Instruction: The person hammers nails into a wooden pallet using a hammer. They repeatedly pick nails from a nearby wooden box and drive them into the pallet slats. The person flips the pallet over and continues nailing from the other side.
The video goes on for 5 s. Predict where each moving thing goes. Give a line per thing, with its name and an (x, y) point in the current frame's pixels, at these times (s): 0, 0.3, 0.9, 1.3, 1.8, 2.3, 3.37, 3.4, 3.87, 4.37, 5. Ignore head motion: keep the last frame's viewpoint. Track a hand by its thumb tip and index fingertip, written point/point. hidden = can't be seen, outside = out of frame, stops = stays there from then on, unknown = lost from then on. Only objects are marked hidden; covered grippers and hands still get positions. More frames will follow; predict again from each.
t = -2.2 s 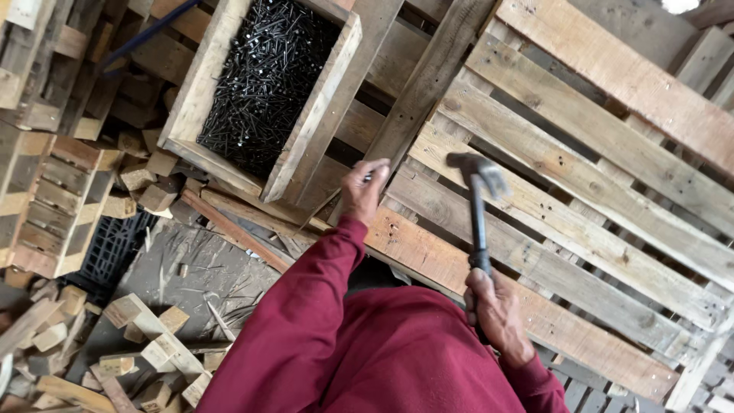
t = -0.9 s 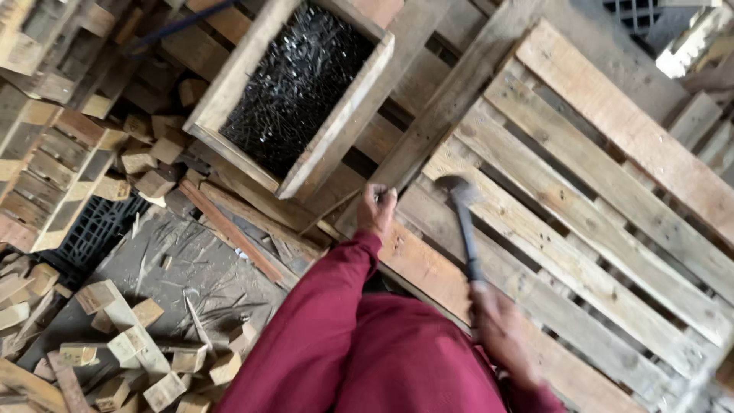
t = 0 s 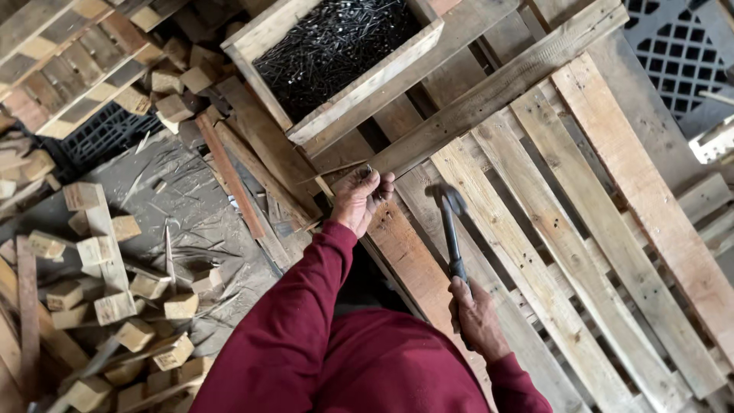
claw hammer: (452, 239) (481, 250) (461, 242) (461, 228) (479, 239) (473, 246) (469, 237) (473, 237) (466, 230) (619, 276) (499, 229)
handful of nails: (369, 184) (380, 203) (395, 184) (398, 185) (397, 166) hidden (371, 188) (374, 189) (398, 187) (378, 175) (352, 160)
left hand: (376, 172)/(379, 174) (372, 185)/(378, 189) (407, 180)/(400, 180) (402, 180)/(397, 175) (414, 161)/(404, 164) (400, 153)/(400, 147) (387, 184)/(385, 189) (389, 186)/(387, 190) (407, 181)/(404, 176) (372, 167)/(367, 148) (357, 144)/(356, 136)
right hand: (456, 279)/(449, 293) (467, 291)/(464, 284) (466, 288)/(464, 292) (468, 275)/(464, 282) (478, 280)/(469, 297) (472, 286)/(471, 303) (468, 281)/(464, 286) (469, 283)/(464, 285) (466, 281)/(461, 284) (536, 298)/(512, 271) (447, 253)/(452, 262)

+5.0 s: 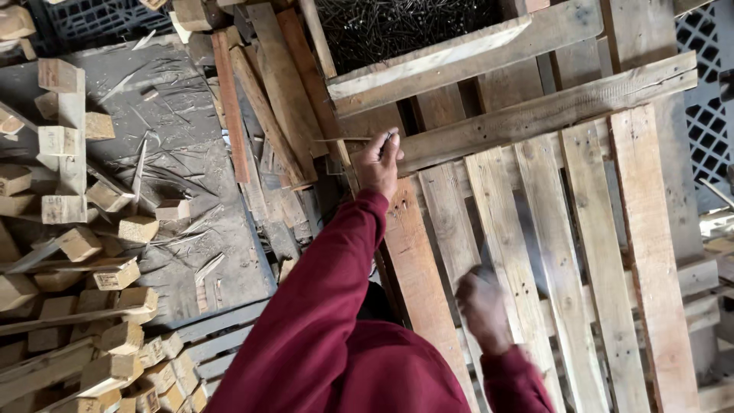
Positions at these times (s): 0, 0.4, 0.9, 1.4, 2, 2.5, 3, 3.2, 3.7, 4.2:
claw hammer: (522, 262) (695, 338) (474, 338) outside (525, 360) (521, 364) outside (558, 366) (580, 377) (597, 395)
handful of nails: (387, 141) (377, 138) (407, 165) (567, 306) (576, 295) (586, 289) (581, 312) (578, 309) (610, 266) (615, 273)
left hand: (398, 127)/(398, 118) (387, 124)/(381, 114) (421, 156)/(417, 153) (574, 311)/(569, 306) (581, 309)/(579, 308) (591, 305)/(589, 301) (584, 322)/(589, 318) (584, 322)/(586, 318) (621, 272)/(628, 261) (627, 274)/(625, 272)
right hand: (462, 269)/(460, 278) (622, 320)/(577, 305) (455, 354)/(445, 353) (536, 394)/(521, 388) (508, 372)/(486, 372) (503, 375)/(486, 368) outside/(539, 394) (539, 388)/(517, 385) (568, 409)/(545, 404) outside

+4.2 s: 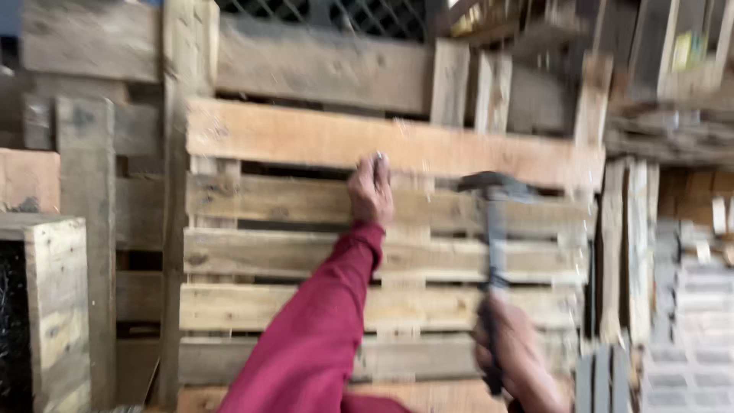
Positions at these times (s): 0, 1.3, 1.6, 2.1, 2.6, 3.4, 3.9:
claw hammer: (494, 247) (440, 271) (461, 275) (599, 395) (518, 328) (553, 288) (466, 305)
handful of nails: (376, 161) (383, 207) (393, 211) (341, 204) (347, 202) (352, 202) (388, 235)
left hand: (381, 150)/(380, 147) (401, 201)/(399, 194) (404, 207)/(404, 199) (352, 200)/(355, 187) (352, 198)/(351, 188) (359, 198)/(366, 196) (401, 232)/(398, 226)
right hand: (509, 290)/(499, 310) (440, 307)/(434, 319) (447, 313)/(438, 314) (508, 356)/(485, 332) (484, 309)/(471, 315) (488, 324)/(477, 313) (447, 346)/(445, 339)

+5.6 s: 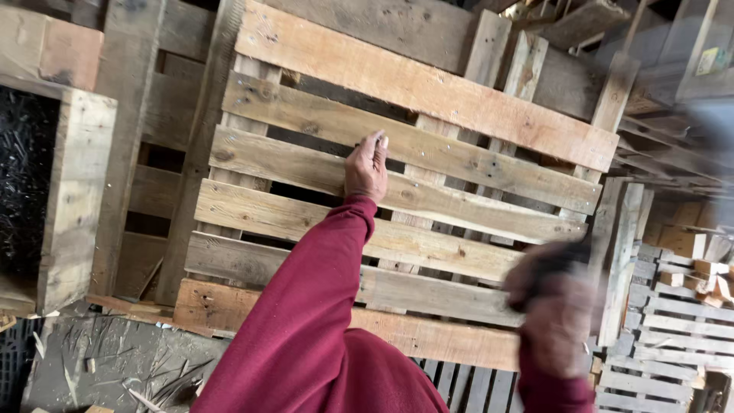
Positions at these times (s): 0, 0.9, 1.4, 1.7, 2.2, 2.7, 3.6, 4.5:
claw hammer: (596, 235) (497, 270) (613, 291) (502, 275) (475, 277) (465, 265) (370, 264) hidden
handful of nails: (377, 142) (419, 206) hidden hidden hidden hidden hidden hidden
left hand: (382, 131)/(382, 122) (436, 207)/(436, 200) (431, 197)/(429, 169) (405, 150)/(391, 113) (409, 151)/(392, 119) (407, 148)/(393, 116) (365, 139)/(361, 120) outside
right hand: (547, 276)/(516, 286) (453, 306)/(444, 311) (517, 326)/(495, 322) (470, 300)/(466, 304) (454, 291)/(441, 301) (449, 292)/(444, 301) (423, 234)/(421, 242) outside

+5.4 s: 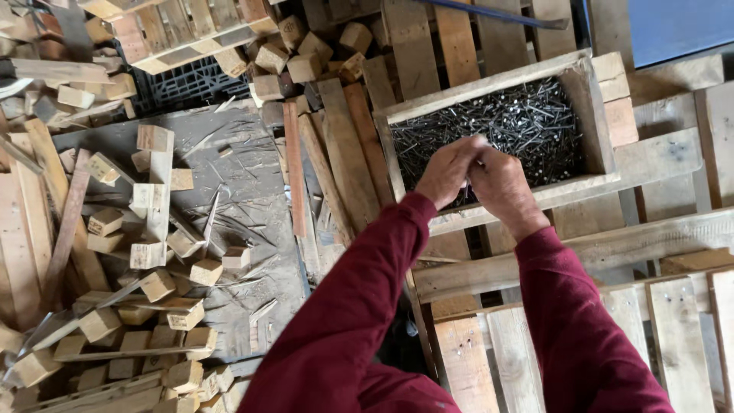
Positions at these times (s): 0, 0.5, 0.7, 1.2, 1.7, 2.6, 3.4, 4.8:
handful of nails: (471, 164) (419, 150) (427, 160) (430, 178) (462, 187) outside outside outside
left hand: (485, 127)/(495, 145) (404, 111)/(421, 121) (401, 133)/(417, 123) (422, 142)/(439, 143) (456, 148)/(469, 174) outside outside outside
right hand: (462, 153)/(458, 153) (433, 158)/(426, 131) (427, 158)/(427, 138) (469, 137)/(466, 146) (507, 191)/(498, 196) outside outside outside

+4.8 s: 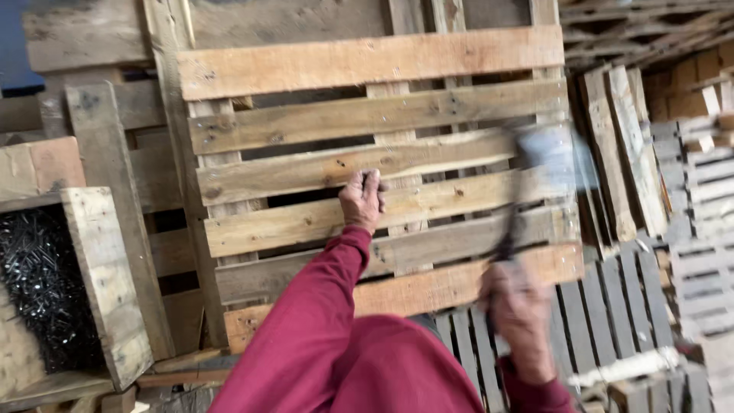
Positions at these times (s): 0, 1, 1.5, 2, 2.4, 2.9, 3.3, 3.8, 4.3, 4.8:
claw hammer: (513, 212) (446, 234) (428, 256) (443, 268) (457, 259) (473, 227) (425, 262) (422, 267) (439, 273) (448, 279)
handful of nails: (367, 180) (360, 205) (371, 226) (384, 213) (378, 211) (342, 190) (342, 181) (375, 230) (368, 241) (354, 262)
left hand: (378, 167)/(382, 168) (358, 186)/(363, 186) (378, 205)/(379, 211) (396, 214)/(396, 208) (393, 207)/(393, 193) (354, 170)/(349, 174) (347, 162)/(347, 168) (372, 208)/(381, 204) (382, 231)/(379, 240) (368, 264)/(359, 267)
right hand: (500, 280)/(486, 283) (437, 279)/(435, 289) (416, 299)/(416, 308) (427, 307)/(423, 311) (440, 305)/(437, 311) (469, 292)/(463, 291) (431, 299)/(431, 312) (415, 301)/(412, 312) (432, 310)/(428, 324) (447, 318)/(440, 318)

